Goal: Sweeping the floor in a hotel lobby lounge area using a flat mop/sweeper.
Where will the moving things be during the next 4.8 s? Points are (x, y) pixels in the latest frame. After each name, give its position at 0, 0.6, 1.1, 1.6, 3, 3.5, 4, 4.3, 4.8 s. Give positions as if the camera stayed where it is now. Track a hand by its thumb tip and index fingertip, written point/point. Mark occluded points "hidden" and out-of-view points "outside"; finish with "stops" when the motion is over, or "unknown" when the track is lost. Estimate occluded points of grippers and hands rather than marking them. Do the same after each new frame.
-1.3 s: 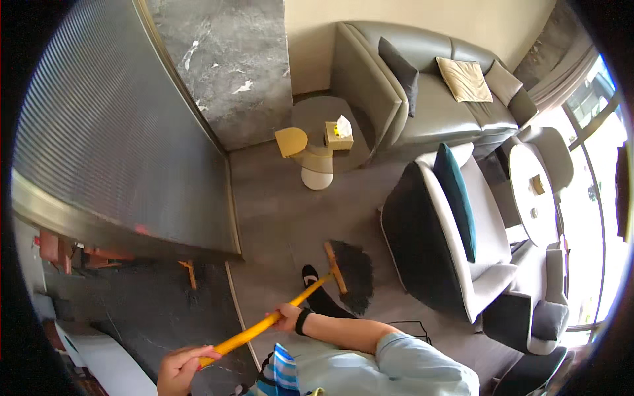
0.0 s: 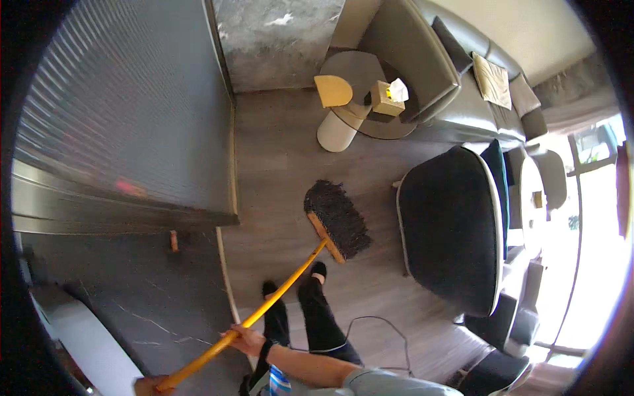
yellow-handled mop with dark head: (279, 292) (341, 254) (360, 249) (300, 293) (376, 305) (471, 152) (472, 79) (494, 75) (473, 105)
left hand: (171, 390)/(168, 381) (279, 276)/(274, 272) (323, 269)/(321, 265) (132, 355)/(126, 357) (431, 374)/(426, 366) unknown
right hand: (231, 325)/(229, 327) (304, 294)/(299, 295) (300, 286)/(297, 284) (217, 326)/(216, 323) (349, 272)/(350, 274) (388, 162)/(397, 174) (402, 113)/(411, 121) (441, 99)/(447, 107) (444, 121)/(443, 121)

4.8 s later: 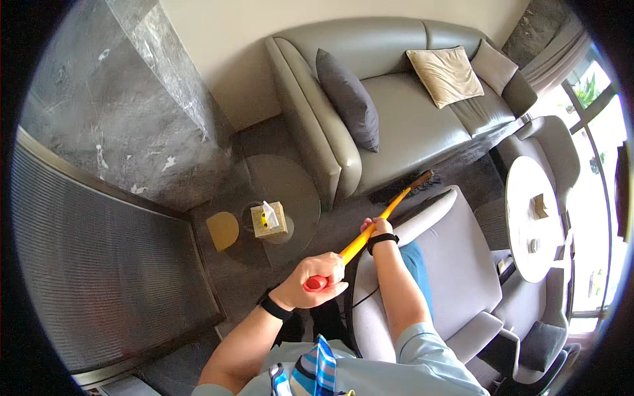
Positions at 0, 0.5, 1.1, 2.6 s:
yellow-handled mop with dark head: (378, 221) (293, 305) (216, 386) (232, 345)
left hand: (343, 286)/(326, 286) outside outside outside
right hand: (373, 219)/(372, 219) (296, 290)/(295, 292) (225, 376)/(227, 376) (267, 360)/(270, 358)

